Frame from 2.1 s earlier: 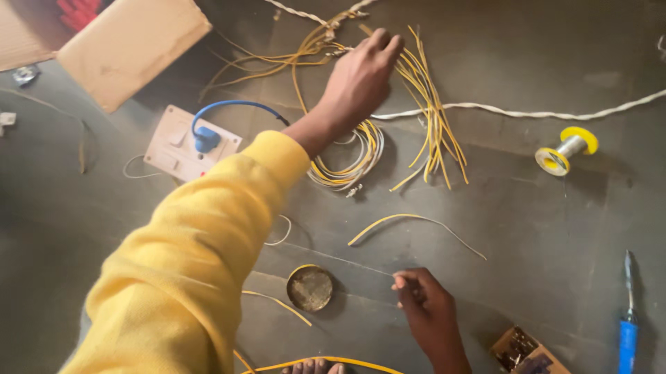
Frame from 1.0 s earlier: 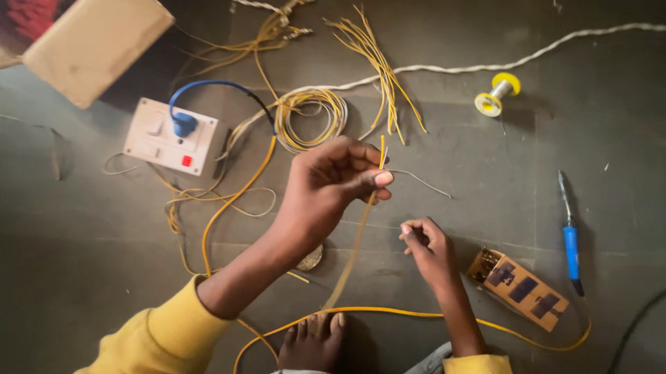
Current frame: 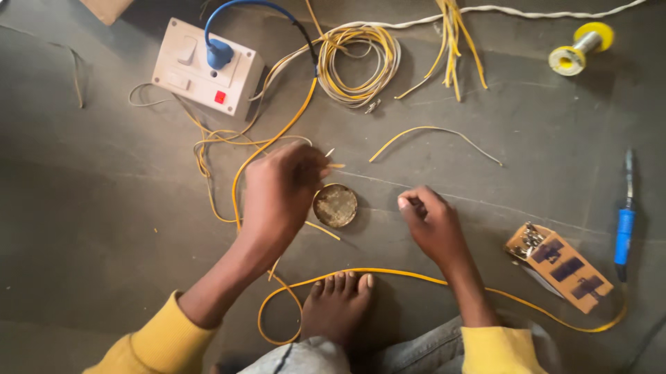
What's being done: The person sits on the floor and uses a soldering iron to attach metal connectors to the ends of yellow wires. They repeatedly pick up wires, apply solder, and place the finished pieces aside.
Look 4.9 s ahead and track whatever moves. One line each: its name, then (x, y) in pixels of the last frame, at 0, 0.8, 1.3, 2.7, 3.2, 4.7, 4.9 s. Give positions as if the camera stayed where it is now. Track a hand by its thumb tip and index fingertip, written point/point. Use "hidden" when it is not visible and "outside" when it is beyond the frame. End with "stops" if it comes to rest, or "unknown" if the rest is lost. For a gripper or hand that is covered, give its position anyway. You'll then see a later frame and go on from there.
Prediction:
short yellow wire piece: (310, 197) (349, 154) (325, 246) (290, 215) (389, 144) (323, 188) (323, 189)
small metal connector: hidden (384, 145) (429, 191) (420, 187) stops
round flux tin: (335, 206) (335, 206) (335, 206) (335, 206) (379, 192) (377, 209) (377, 209)
blue soldering iron: (625, 217) (625, 217) (625, 217) (625, 217) (625, 217) (625, 217) (619, 241)
left hand: (319, 168)/(321, 161) (347, 163)/(348, 148) (406, 183)/(413, 180) (406, 182)/(404, 178) (387, 154)/(377, 150) (398, 176)/(402, 177) (405, 178)/(406, 175)
right hand: (403, 200)/(406, 198) (384, 149)/(393, 145) (434, 198)/(439, 189) (421, 199)/(426, 191) (351, 213)/(390, 182) (616, 233)/(596, 233) (658, 269)/(608, 264)

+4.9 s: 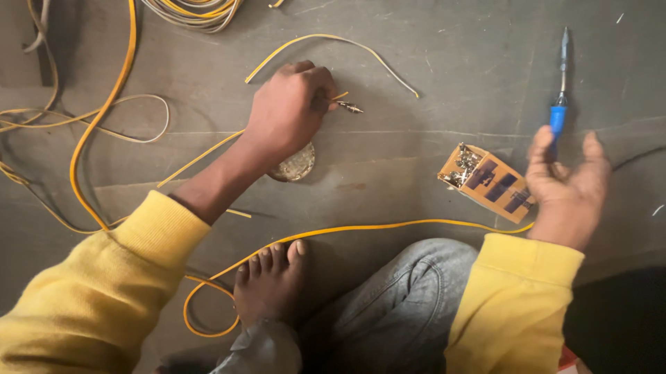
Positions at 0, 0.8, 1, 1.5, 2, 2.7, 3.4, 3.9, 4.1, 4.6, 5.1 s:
short yellow wire piece: (227, 140) (227, 149) (227, 149) (227, 148) (226, 148) (233, 136) (236, 135) (240, 170) (335, 115) (336, 114) (245, 239)
blue soldering iron: (558, 112) (633, 67) (608, 50) (595, 38) (604, 39) (436, 91) (424, 86) (468, 103) (466, 120) (421, 118) (397, 119)
left hand: (328, 99)/(329, 95) (325, 100)/(334, 100) (327, 102)/(335, 101) (332, 104)/(335, 98) (334, 103)/(335, 98) (331, 100)/(335, 97) (330, 101)/(337, 96) (324, 113)/(326, 111) (331, 121)/(326, 120) (338, 121)/(326, 121) (329, 122)/(327, 120)
right hand: (592, 134)/(547, 139) (658, 91)/(641, 80) (637, 72)/(617, 63) (630, 57)/(611, 49) (642, 74)/(615, 59) (523, 61)/(514, 68) (489, 53)/(491, 54) (568, 88)/(539, 87) (575, 119)/(542, 108) (523, 100)/(520, 104) (484, 101)/(485, 104)

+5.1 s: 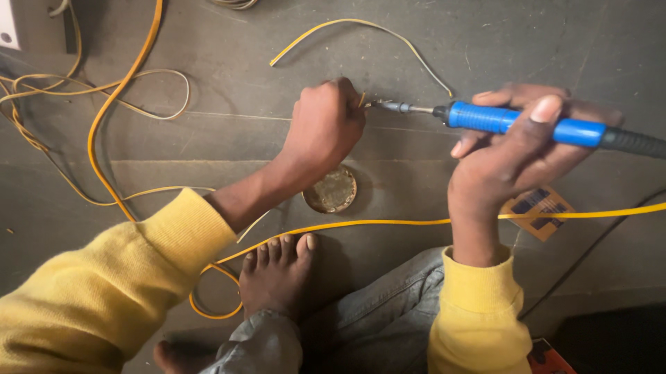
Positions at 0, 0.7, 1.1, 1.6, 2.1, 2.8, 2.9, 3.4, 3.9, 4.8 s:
short yellow wire piece: (255, 223) (264, 219) (363, 100) (263, 217) (256, 223) stops
blue soldering iron: (497, 119) (481, 118) (476, 112) (474, 119) (460, 134) (470, 134) (472, 132) (499, 124) (638, 56) (615, 50)
right hand: (550, 103)/(543, 106) (506, 98)/(513, 105) (494, 84)/(511, 100) (494, 92)/(509, 106) (470, 113)/(493, 122) (479, 112)/(502, 121) (483, 110)/(503, 120) (534, 109)/(549, 109) (660, 91)/(659, 72) (641, 82)/(643, 73)

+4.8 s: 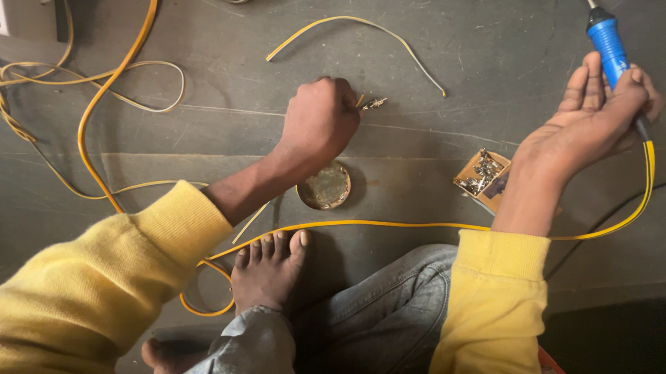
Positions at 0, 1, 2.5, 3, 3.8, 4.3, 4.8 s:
short yellow wire piece: (255, 217) (256, 219) (260, 154) (262, 151) stops
blue soldering iron: (610, 52) (508, 23) (434, 43) (432, 42) (504, 137) (476, 129) (459, 132)
right hand: (635, 84)/(636, 76) (426, 88)/(423, 79) (378, 110)/(382, 100) (375, 108)/(379, 99) (581, 133)/(555, 128) (527, 111)/(530, 120) (495, 116)/(513, 123)

